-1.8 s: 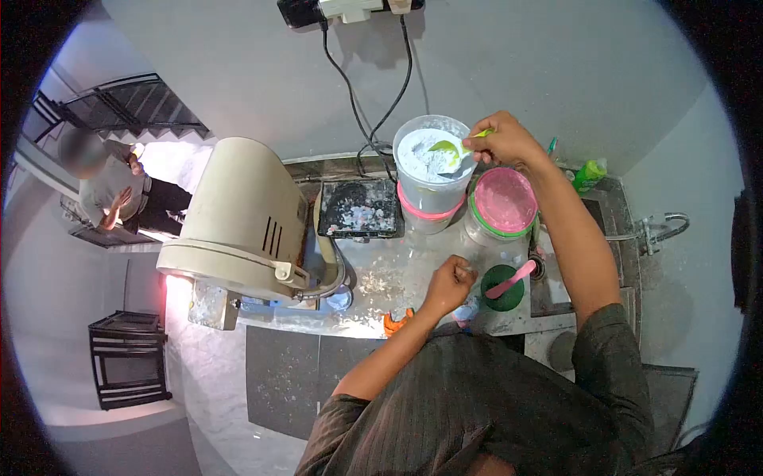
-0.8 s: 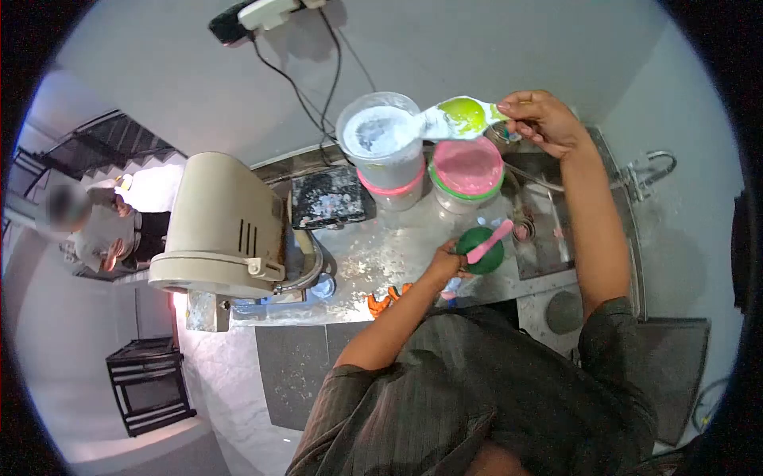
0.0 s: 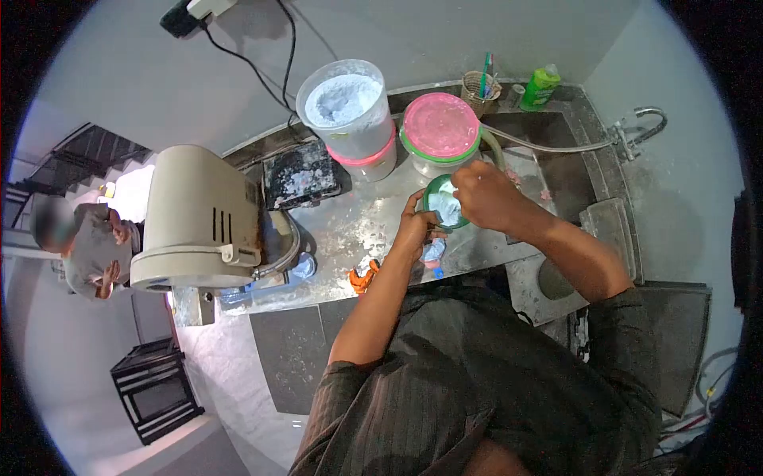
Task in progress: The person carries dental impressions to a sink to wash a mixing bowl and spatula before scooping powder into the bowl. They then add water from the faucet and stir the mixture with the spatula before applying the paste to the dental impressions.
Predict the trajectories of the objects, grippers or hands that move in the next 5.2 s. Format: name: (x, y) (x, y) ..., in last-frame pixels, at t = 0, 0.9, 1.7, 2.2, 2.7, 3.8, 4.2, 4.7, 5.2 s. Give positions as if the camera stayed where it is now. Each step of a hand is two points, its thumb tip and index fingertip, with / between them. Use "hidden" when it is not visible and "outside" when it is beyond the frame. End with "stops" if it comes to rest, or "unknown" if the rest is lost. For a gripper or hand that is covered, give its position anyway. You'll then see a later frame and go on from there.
lime green plastic scoop: (449, 190) (344, 82) (369, 62) (401, 177) (419, 183) (441, 174) (440, 159) (422, 186) (424, 111)
green rubber mixing bowl: (446, 202) (380, 217) (363, 207) (398, 199) (408, 203) (393, 202) (391, 198) (398, 201) (382, 200)
pink mixing spatula: hidden (399, 190) (381, 181) hidden hidden hidden (409, 194) (410, 185) (411, 176)
left hand: (435, 219)/(427, 192) (369, 236)/(360, 211) (350, 224)/(344, 204) (383, 219)/(373, 200) (391, 224)/(377, 200) (374, 224)/(364, 198) (375, 217)/(367, 196) (385, 218)/(372, 197) (370, 221)/(357, 197)
right hand: (465, 195)/(464, 191) (355, 73)/(359, 65) (390, 42)/(396, 44) (412, 170)/(415, 164) (430, 170)/(438, 171) (470, 155)/(471, 159) (467, 138)/(469, 142) (440, 172)/(446, 178) (459, 95)/(458, 103)

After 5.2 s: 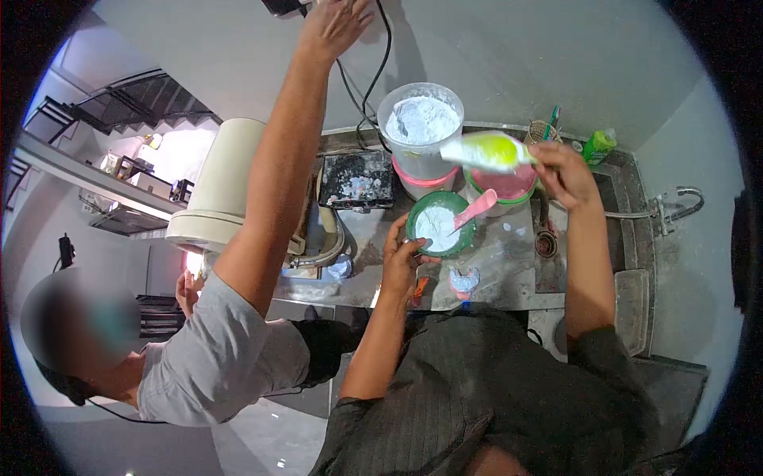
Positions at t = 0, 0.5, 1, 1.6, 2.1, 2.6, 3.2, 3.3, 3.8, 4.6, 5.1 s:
lime green plastic scoop: (496, 152) (435, 113) (445, 110) stops
green rubber mixing bowl: (441, 225) (443, 241) (433, 250) (452, 227) (447, 234) (482, 232) (542, 235) (559, 234) (629, 216) (630, 223) (611, 228)
pink mixing spatula: (473, 209) (471, 229) (458, 239) (475, 215) (470, 222) (504, 226) (562, 243) (578, 246) (632, 227) hidden hidden
chrome faucet handle: (664, 227) (664, 227) (664, 209) (664, 215) (668, 215) (667, 224) stops
left hand: (423, 241)/(415, 215) (375, 2)/outside (329, 5)/outside (368, 12)/outside (363, 14)/outside (449, 199)/(449, 178) (529, 230)/(525, 214) (549, 227)/(546, 211) (626, 202)/(622, 202) (629, 203)/(628, 211) (610, 210)/(606, 215)
right hand: (532, 146)/(529, 153) (448, 108)/(468, 95) (649, 190)/(665, 184) (661, 197)/(663, 190) (667, 200)/(673, 197) (670, 227)/(673, 225) (666, 231)/(670, 225) (670, 229)/(675, 225) (632, 231)/(636, 232) (639, 230)/(642, 233) (622, 238)/(624, 238)

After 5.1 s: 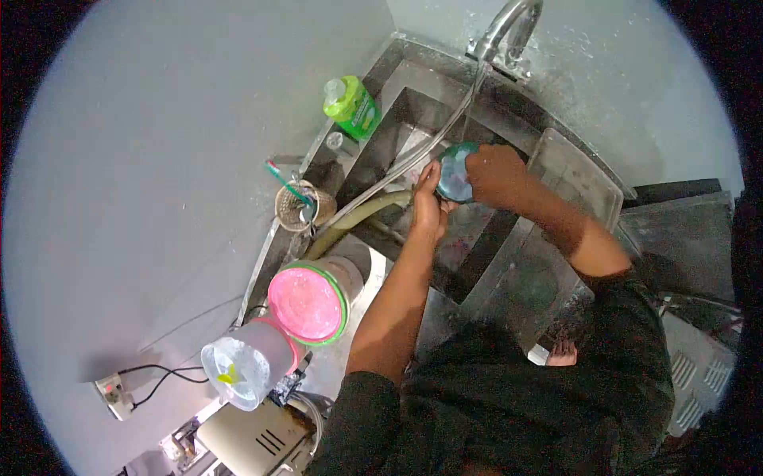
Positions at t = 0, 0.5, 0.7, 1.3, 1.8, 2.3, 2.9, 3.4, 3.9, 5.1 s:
green rubber mixing bowl: (459, 173) (437, 218) (432, 227) (417, 247) (419, 256) (425, 258) (426, 265) (421, 282) (386, 361) (339, 412)
pink mixing spatula: hidden (445, 216) (442, 225) (435, 251) (434, 255) (434, 259) (434, 263) (455, 279) (420, 351) (334, 399)
chrome faucet handle: (519, 71) (519, 71) (519, 71) (519, 71) (519, 71) (519, 71) (519, 71) (519, 71) (515, 66) (451, 316)
left hand: (434, 164)/(439, 160) (410, 213)/(417, 204) (406, 225)/(413, 213) (387, 250)/(395, 236) (392, 258)/(402, 242) (400, 259)/(407, 243) (401, 263)/(406, 248) (391, 284)/(397, 268) (359, 366)/(358, 348) (330, 418)/(322, 404)
right hand: (480, 179)/(484, 170) (456, 223)/(459, 212) (451, 232)/(455, 222) (444, 254)/(453, 246) (437, 260)/(446, 248) (440, 262)/(449, 251) (443, 266)/(447, 255) (500, 95)/(501, 91) (504, 77)/(505, 71) (344, 405)/(341, 397)

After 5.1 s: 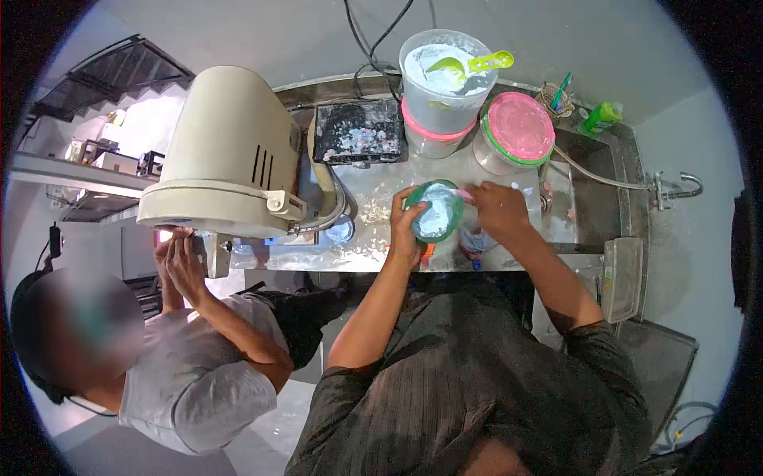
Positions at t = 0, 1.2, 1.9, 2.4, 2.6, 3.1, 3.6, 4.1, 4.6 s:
lime green plastic scoop: (466, 67) (466, 67) (460, 66) (497, 53) (499, 87) (462, 159) (473, 151) (471, 75) (474, 73)
green rubber mixing bowl: (434, 212) (419, 194) (413, 195) (414, 190) (419, 184) (434, 181) (427, 178) (424, 182) (434, 198)
pink mixing spatula: (461, 194) (438, 202) (446, 204) (447, 194) (453, 189) (467, 188) (465, 186) (462, 185) (445, 206)
left hand: (424, 205)/(420, 190) (400, 187)/(403, 179) (384, 184)/(403, 178) (385, 177)/(406, 174) (391, 169)/(413, 168) (407, 162)/(422, 167) (397, 160)/(418, 160) (390, 167)/(414, 166) (417, 186)/(421, 184)
right hand: (466, 207)/(467, 200) (436, 208)/(448, 202) (478, 59)/(485, 67) (541, 43)/(541, 51) (549, 71)/(548, 81) (483, 142)/(489, 150) (514, 133)/(513, 138) (523, 78)/(519, 87) (446, 219)/(453, 209)

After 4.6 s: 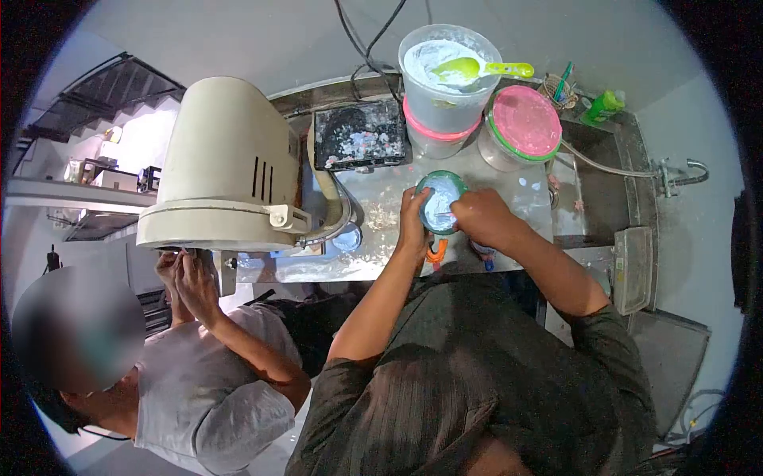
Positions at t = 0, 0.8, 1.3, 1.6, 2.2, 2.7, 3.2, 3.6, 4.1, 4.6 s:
green rubber mixing bowl: (442, 201) (447, 195) (486, 204) (536, 220) (591, 221) (599, 218) (593, 205) (586, 203) (585, 205) (590, 211)
pink mixing spatula: (454, 208) hidden hidden (560, 228) (609, 235) (614, 232) (599, 207) (598, 202) (594, 194) (600, 202)
left hand: (425, 190)/(428, 187) (433, 184)/(441, 179) (476, 189)/(480, 183) (529, 201)/(530, 193) (588, 201)/(587, 201) (597, 196)/(597, 201) (592, 184)/(590, 188) (586, 184)/(583, 185) (587, 180)/(580, 180) (593, 188)/(583, 189)
right hand: (457, 222)/(463, 211) (466, 203)/(468, 193) (504, 212)/(505, 207) (573, 216)/(579, 219) (642, 252)/(634, 258) (632, 198)/(623, 208) (602, 212)/(606, 210) (597, 205)/(603, 206) (597, 203)/(602, 200) (605, 206)/(610, 197)

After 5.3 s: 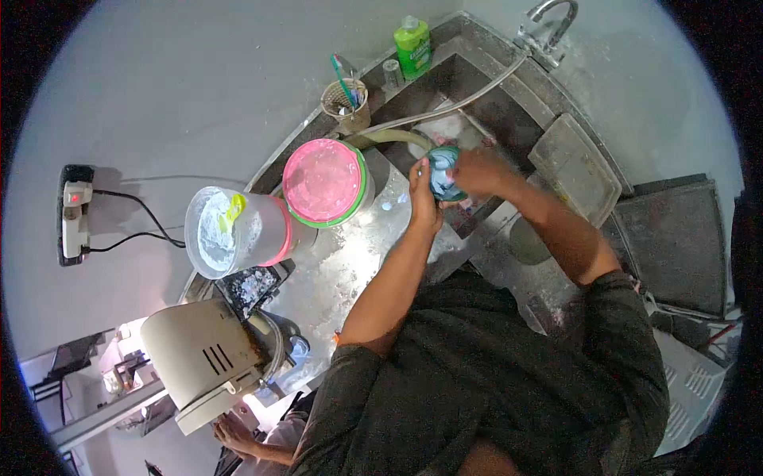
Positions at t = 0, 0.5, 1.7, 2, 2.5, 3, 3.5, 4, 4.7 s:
green rubber mixing bowl: (447, 174) (443, 178) (426, 207) (417, 195) (409, 178) (419, 177) (448, 194) (434, 205) (423, 213)
pink mixing spatula: (452, 174) hidden hidden (437, 204) (442, 196) (471, 205) (451, 207) (437, 211) (426, 223)
left hand: (418, 158)/(430, 156) (411, 159)/(435, 159) (402, 189)/(414, 187) (396, 184)/(406, 182) (383, 164)/(404, 163) (402, 168)/(402, 160) (426, 178)/(432, 175) (406, 191)/(420, 188) (398, 201)/(409, 195)
right hand: (454, 177)/(464, 169) (449, 182)/(461, 169) (435, 215)/(448, 207) (441, 205)/(454, 202) (469, 216)/(459, 201) (482, 202)/(479, 216) (456, 205)/(470, 201) (442, 214)/(452, 205) (432, 220)/(444, 214)

